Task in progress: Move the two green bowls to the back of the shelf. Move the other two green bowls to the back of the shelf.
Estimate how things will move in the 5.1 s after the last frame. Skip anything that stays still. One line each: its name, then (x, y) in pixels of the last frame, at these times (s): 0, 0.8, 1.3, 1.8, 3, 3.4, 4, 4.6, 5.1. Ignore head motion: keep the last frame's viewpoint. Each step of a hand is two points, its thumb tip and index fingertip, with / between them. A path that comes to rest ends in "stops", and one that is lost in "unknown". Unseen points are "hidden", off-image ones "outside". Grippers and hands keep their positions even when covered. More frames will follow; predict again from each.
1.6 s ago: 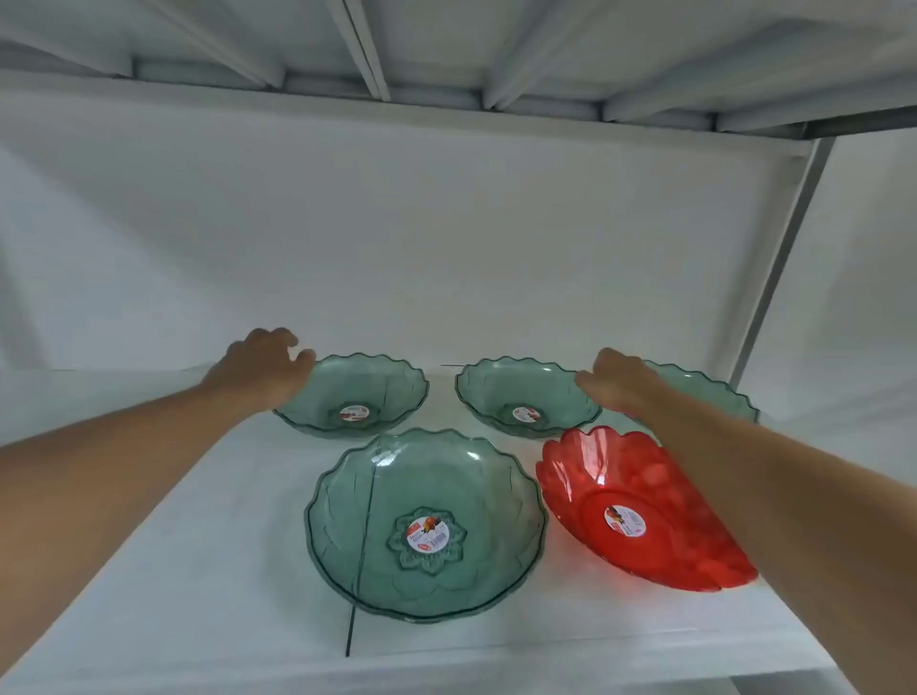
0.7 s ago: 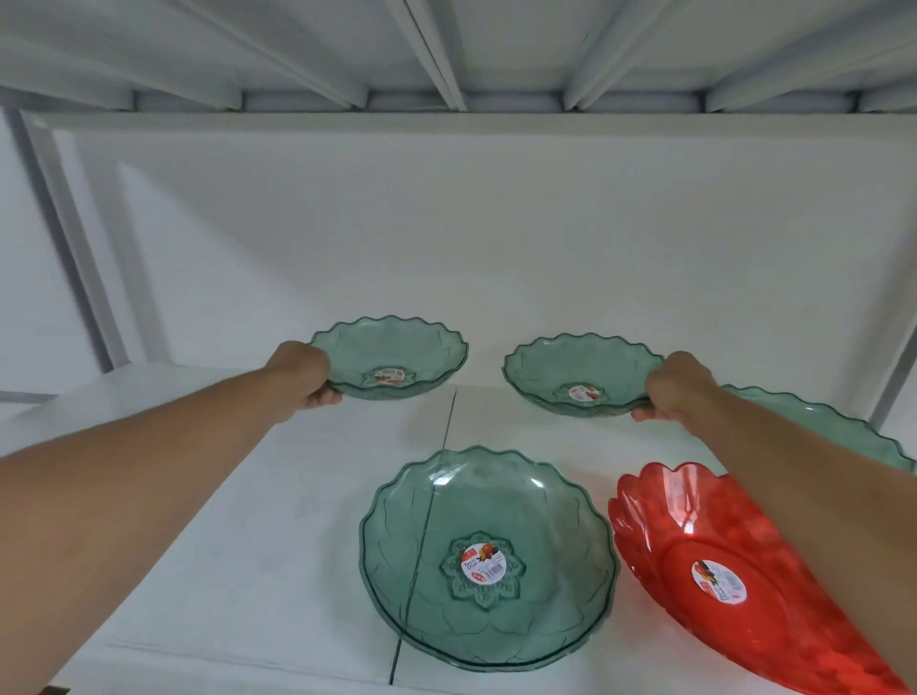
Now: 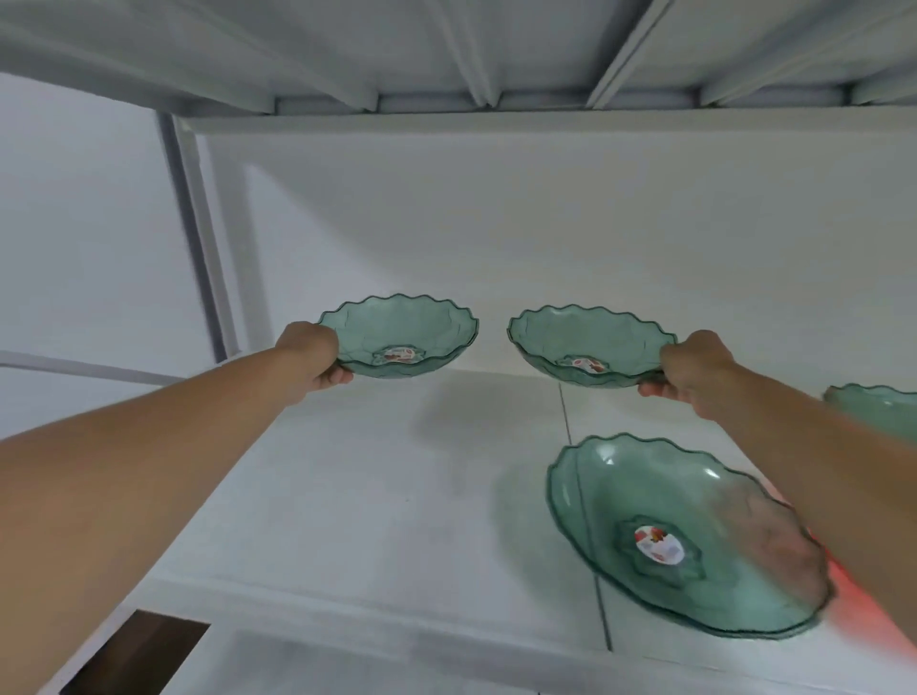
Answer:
green scalloped bowl: (398, 335) (285, 353) (303, 364) stops
green scalloped bowl: (590, 345) (450, 367) (454, 377) (444, 375) stops
green scalloped bowl: (681, 537) (681, 537) (681, 537) (681, 537) (681, 537) (681, 537) (681, 537) (685, 520) (813, 390)
left hand: (322, 351)/(345, 351) (232, 367)/(248, 370) (246, 358)/(246, 371) (281, 292)/(283, 284) (392, 404)/(381, 389) (489, 420)/(463, 396) (595, 447)/(558, 426) (566, 532)/(581, 539) (685, 401)/(716, 410)
right hand: (667, 363)/(660, 362) (504, 378)/(499, 377) (499, 384)/(506, 389) (406, 319)/(435, 300) (521, 451)/(540, 400) (673, 504)/(680, 441) (834, 548)/(819, 483) outside outside

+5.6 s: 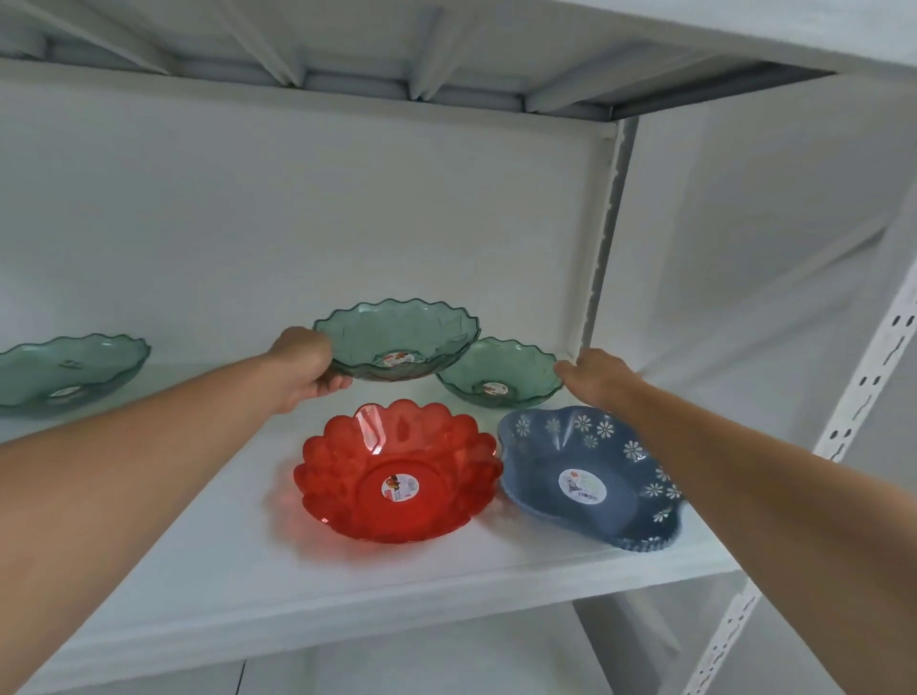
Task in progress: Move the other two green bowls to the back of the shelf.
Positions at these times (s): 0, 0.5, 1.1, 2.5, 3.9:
green scalloped bowl: (396, 340) (375, 334) (268, 317) outside outside
green scalloped bowl: (500, 373) (494, 369) (440, 330) (56, 339) (81, 368)
left hand: (322, 356)/(346, 360) (301, 354)/(327, 358) (174, 351)/(207, 351) outside outside
right hand: (561, 363)/(580, 370) (558, 389)/(557, 390) (504, 346)/(488, 352) (125, 349)/(102, 361) (108, 381)/(121, 386)

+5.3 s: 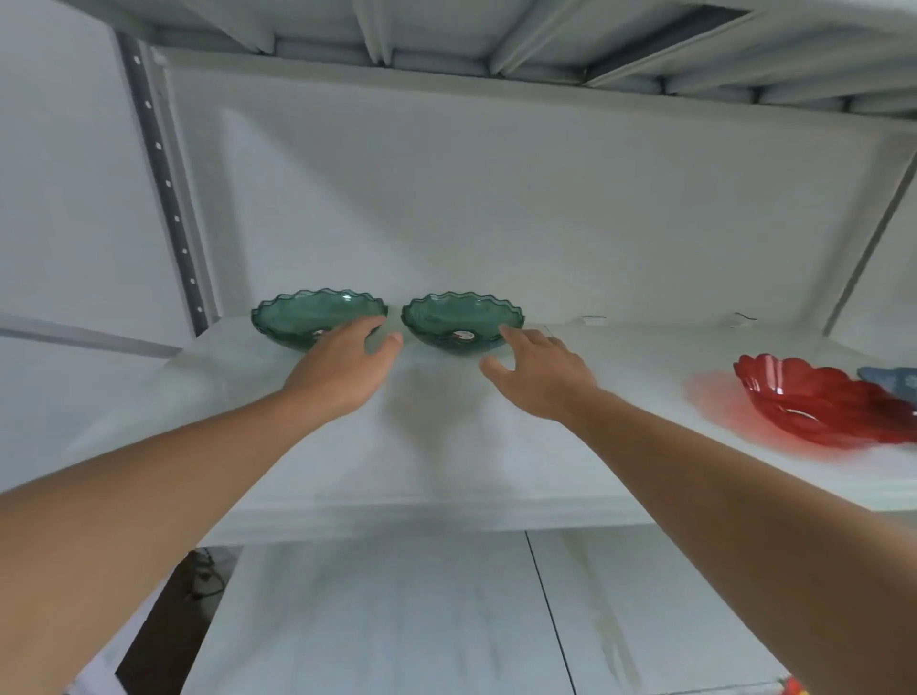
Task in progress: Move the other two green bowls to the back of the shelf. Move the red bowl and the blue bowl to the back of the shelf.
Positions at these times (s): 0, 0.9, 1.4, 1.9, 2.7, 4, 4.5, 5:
red scalloped bowl: (821, 401) (821, 401) (821, 401) (821, 401) (802, 401) (502, 402) (402, 383) (297, 386)
blue flower-patterned bowl: (891, 381) (891, 381) (891, 381) (891, 381) (915, 414) (682, 390) (609, 375) (520, 387)
left hand: (395, 333)/(381, 315) (624, 352)/(584, 334) (824, 369)/(769, 354) (842, 355)/(785, 338) (754, 393)/(741, 402) (433, 415)/(441, 411) (321, 407)/(327, 400) (209, 401)/(225, 400)
right hand: (486, 357)/(507, 322) (724, 390)/(720, 352) outside outside outside (806, 413)/(774, 410) (718, 393)/(687, 390) (611, 408)/(589, 406)

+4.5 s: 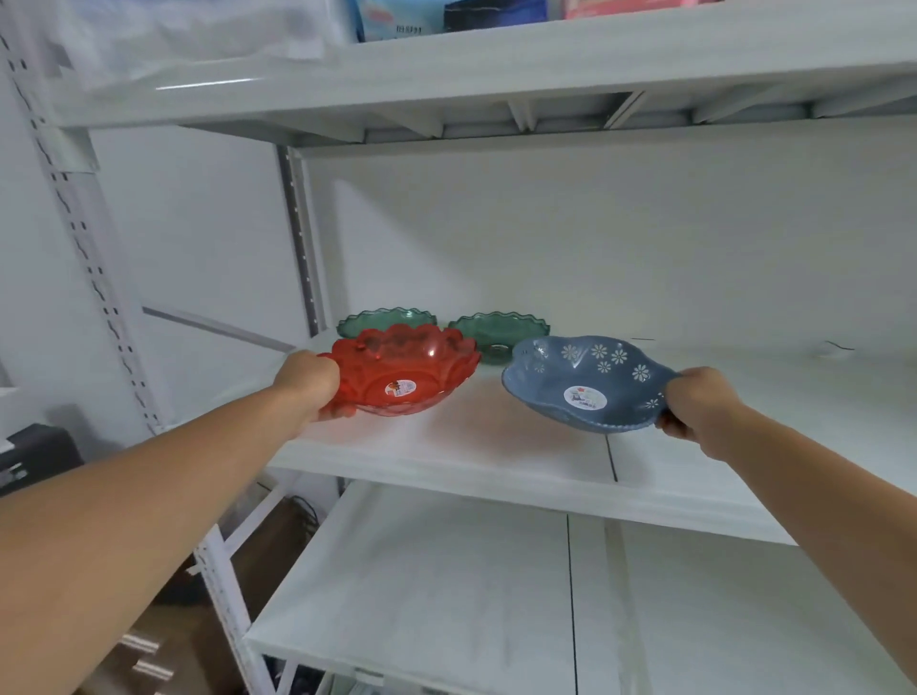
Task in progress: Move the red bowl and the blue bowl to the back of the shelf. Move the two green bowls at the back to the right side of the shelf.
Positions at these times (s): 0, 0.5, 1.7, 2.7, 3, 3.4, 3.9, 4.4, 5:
green scalloped bowl: (387, 322) (387, 322) (387, 322) (396, 339) (403, 328) (425, 314) (495, 312) (589, 325) (693, 344)
green scalloped bowl: (499, 337) (499, 337) (499, 337) (496, 341) (503, 336) (536, 331) (641, 343) (768, 353) (873, 367)
green scalloped bowl: (387, 318) (387, 318) (387, 318) (396, 334) (403, 324) (426, 309) (496, 307) (589, 320) (693, 338)
green scalloped bowl: (499, 331) (499, 331) (499, 331) (506, 341) (512, 336) (547, 330) (645, 340) (766, 349) (865, 364)
red scalloped bowl: (400, 370) (349, 372) (351, 402) stops
blue flower-patterned bowl: (589, 383) (510, 388) (484, 403) stops
left hand: (331, 375)/(341, 374) (286, 373)/(298, 375) (319, 296)/(326, 313) (352, 332)/(354, 338) (358, 323)/(365, 329) (378, 309)/(387, 313) (452, 310)/(459, 312) (548, 326)/(553, 327) (652, 345)/(664, 345)
right hand: (682, 404)/(657, 401) (584, 411)/(569, 409) (500, 320)/(527, 310) (540, 345)/(535, 351) (550, 341)/(542, 345) (585, 340)/(578, 345) (708, 353)/(695, 358) (857, 370)/(830, 373) outside

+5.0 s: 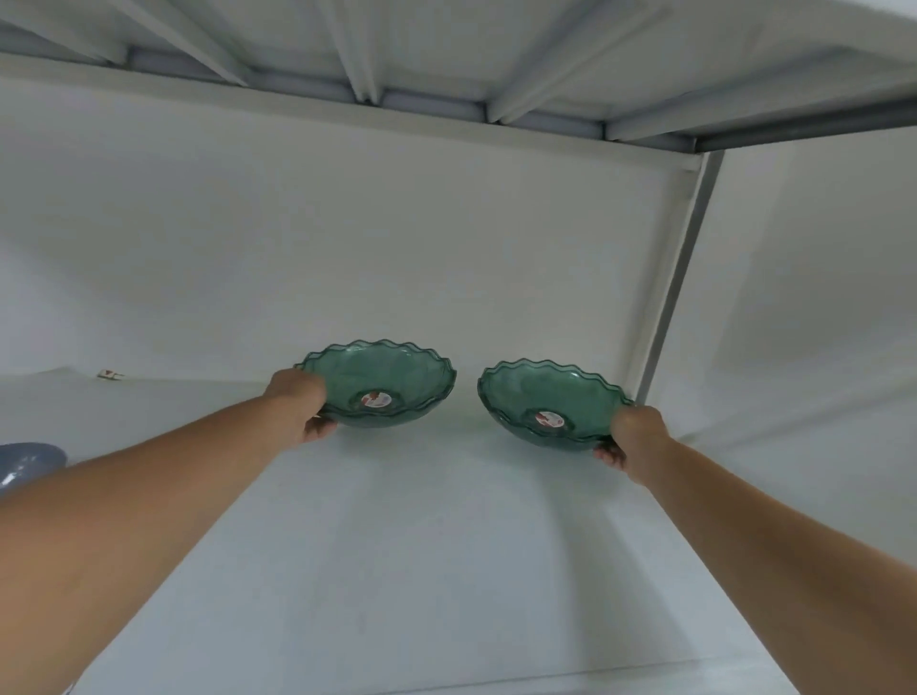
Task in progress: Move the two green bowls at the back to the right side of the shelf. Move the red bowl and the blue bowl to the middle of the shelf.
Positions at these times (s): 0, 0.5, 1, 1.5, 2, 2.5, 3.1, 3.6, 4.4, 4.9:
green scalloped bowl: (375, 388) (404, 398) stops
green scalloped bowl: (375, 381) (403, 391) stops
red scalloped bowl: outside outside outside outside outside outside outside outside outside (276, 449)
blue flower-patterned bowl: (26, 464) (26, 464) (26, 464) (26, 464) (26, 464) (26, 464) (26, 464) outside (135, 530) (445, 544)
left hand: (315, 395)/(329, 395) (350, 405)/(356, 406) (388, 354)/(361, 333) (354, 396)/(326, 364) (100, 447)/(126, 408) outside outside outside outside (102, 480)/(147, 453)
right hand: (625, 426)/(610, 429) (608, 412)/(600, 424) (553, 372)/(555, 348) (516, 403)/(521, 375) (353, 496)/(386, 443) (149, 519)/(208, 459) outside/(36, 482) (34, 514)/(87, 512) (219, 582)/(184, 565) (584, 592)/(542, 575)

